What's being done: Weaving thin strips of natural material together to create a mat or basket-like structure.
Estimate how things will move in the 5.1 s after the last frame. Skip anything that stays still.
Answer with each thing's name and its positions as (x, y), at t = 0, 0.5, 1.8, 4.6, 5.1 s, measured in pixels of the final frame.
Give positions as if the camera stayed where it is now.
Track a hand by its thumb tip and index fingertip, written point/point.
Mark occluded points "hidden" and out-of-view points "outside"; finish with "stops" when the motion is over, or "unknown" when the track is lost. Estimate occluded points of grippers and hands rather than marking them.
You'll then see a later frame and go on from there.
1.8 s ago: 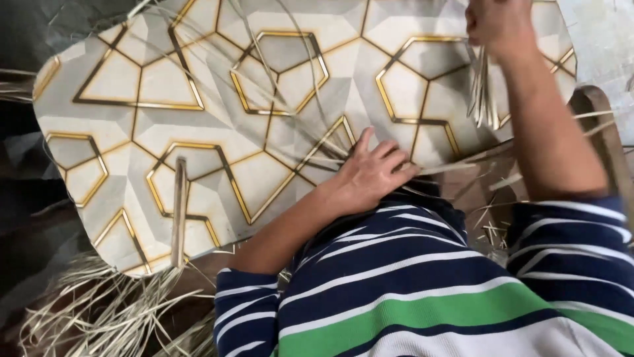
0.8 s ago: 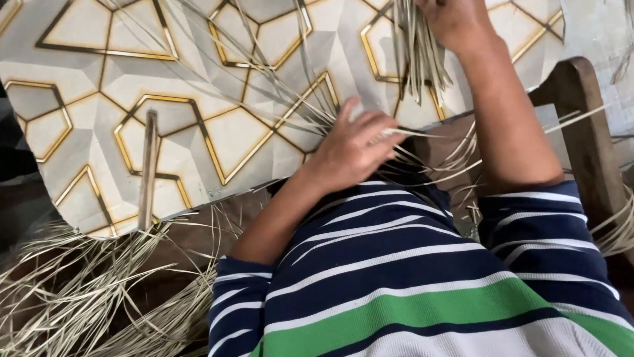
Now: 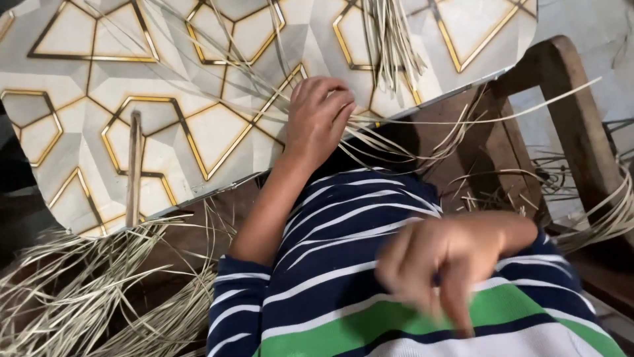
woven bunch of long straw strips: (342, 121) (329, 124) stops
bundle of short straw strips: (391, 42) (391, 42) (399, 25) (396, 21) (391, 39)
left hand: (356, 103)/(352, 102) (385, 95)/(379, 78) (370, 97)/(378, 87) (130, 175)/(140, 183) (265, 170)/(264, 179)
right hand: (452, 302)/(433, 293) (391, 140)/(383, 142) (388, 58)/(391, 45) (367, 19)/outside (331, 211)/(301, 173)

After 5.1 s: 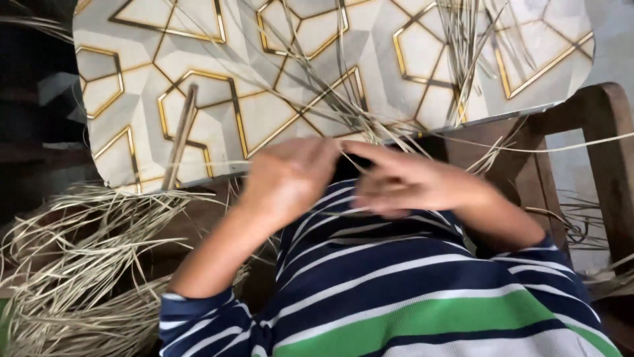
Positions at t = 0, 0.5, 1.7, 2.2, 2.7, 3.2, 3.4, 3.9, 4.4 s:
woven bunch of long straw strips: (369, 126) (367, 125) (366, 119) (370, 122) (364, 113) (357, 114) stops
single long straw strip: (297, 159) (363, 135) (317, 110) (323, 112) (322, 108) (320, 110) (322, 107) (324, 112) (327, 115)
left hand: (324, 149)/(319, 158) (364, 151)/(368, 143) (289, 115)/(292, 100) (214, 127)/(217, 128) (279, 117)/(299, 91) (348, 114)/(347, 112) (350, 114)/(349, 113) stops
right hand: (377, 200)/(356, 158) (381, 151)/(372, 132) (379, 117)/(376, 120) (418, 112)/(413, 116) (374, 110)/(367, 108) (364, 115)/(364, 111) stops

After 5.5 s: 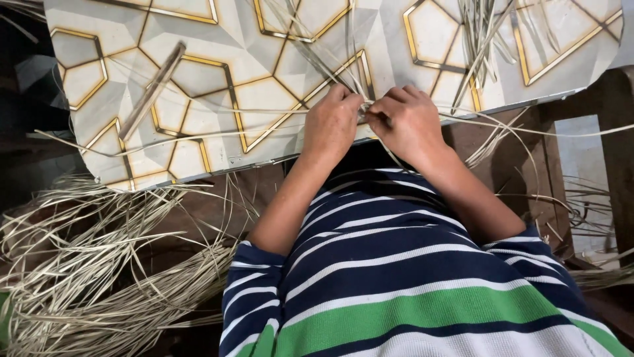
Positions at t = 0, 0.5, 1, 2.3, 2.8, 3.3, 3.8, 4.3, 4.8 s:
left hand: (357, 105)/(362, 107) (351, 108)/(355, 109) (357, 108)/(355, 109) (355, 98)/(343, 110) (357, 105)/(352, 113) (353, 102)/(340, 115) (362, 104)/(347, 117) (360, 107)/(354, 110) (361, 107)/(356, 113)
right hand: (372, 117)/(373, 111) (365, 103)/(365, 91) (361, 103)/(361, 92) (368, 119)/(371, 111) (373, 128)/(376, 129) (621, 61)/(563, 8) (374, 107)/(374, 102) (377, 109)/(377, 104) (373, 130)/(372, 124)

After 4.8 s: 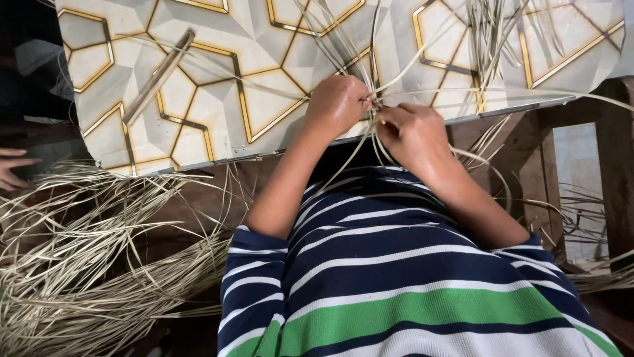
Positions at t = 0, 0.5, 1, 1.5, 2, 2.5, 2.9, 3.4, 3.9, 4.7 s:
woven bunch of long straw strips: (374, 103) (377, 107) (376, 106) (372, 106) (369, 106) (367, 105) (367, 106) (365, 104) (368, 103) (365, 93)
left hand: (367, 104)/(362, 109) (369, 108)/(359, 114) (369, 105)/(356, 118) (368, 105)/(357, 113) (365, 109)/(356, 115) (362, 107)/(365, 107) (362, 109)/(363, 106) (366, 117)/(356, 115) (366, 111)/(355, 116) (359, 113)/(362, 107)
right hand: (379, 127)/(378, 121) (372, 134)/(369, 127) (388, 114)/(386, 106) (379, 120)/(376, 113) (377, 116)/(374, 105) (371, 114)/(369, 113) (373, 112)/(373, 110) (370, 115)/(376, 98) (365, 107)/(369, 97) (303, 165)/(274, 167)

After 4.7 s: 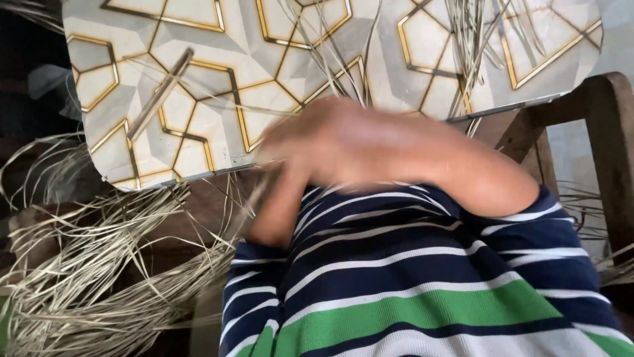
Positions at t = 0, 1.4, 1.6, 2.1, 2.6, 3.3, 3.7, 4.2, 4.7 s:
woven bunch of long straw strips: (359, 99) (360, 119) (361, 118) (359, 120) (358, 119) (364, 122) (365, 121) (363, 120) (366, 113)
right hand: (295, 163)/(268, 167) (370, 134)/(362, 124) (372, 137)/(361, 128) (360, 126)/(359, 119) (357, 135)/(355, 131) (373, 128)/(373, 132) (377, 135)/(378, 128) (360, 98)/(369, 90) unknown

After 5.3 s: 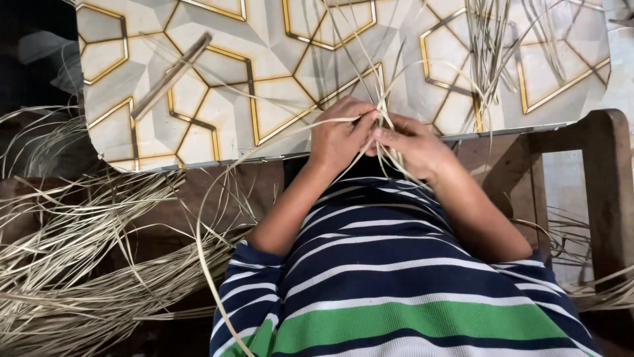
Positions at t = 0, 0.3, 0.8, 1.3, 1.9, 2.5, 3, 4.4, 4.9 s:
woven bunch of long straw strips: (381, 117) (383, 119) (381, 127) (385, 128) (387, 121) (382, 124) (384, 128) (397, 122) (385, 132)
left hand: (374, 111)/(375, 111) (376, 113)/(376, 109) (386, 142)/(348, 74) (394, 65)/(376, 1) (325, 67)/(316, 54) (380, 123)/(374, 119) (379, 125)/(371, 123) (390, 128)/(375, 105) (313, 17)/(310, 7)
right hand: (376, 128)/(367, 122) (375, 127)/(367, 132) (372, 138)/(367, 144) (370, 151)/(377, 161) (381, 132)/(381, 143) (376, 132)/(374, 140) (387, 139)/(395, 121) (400, 127)/(390, 148) (399, 158)/(404, 171)

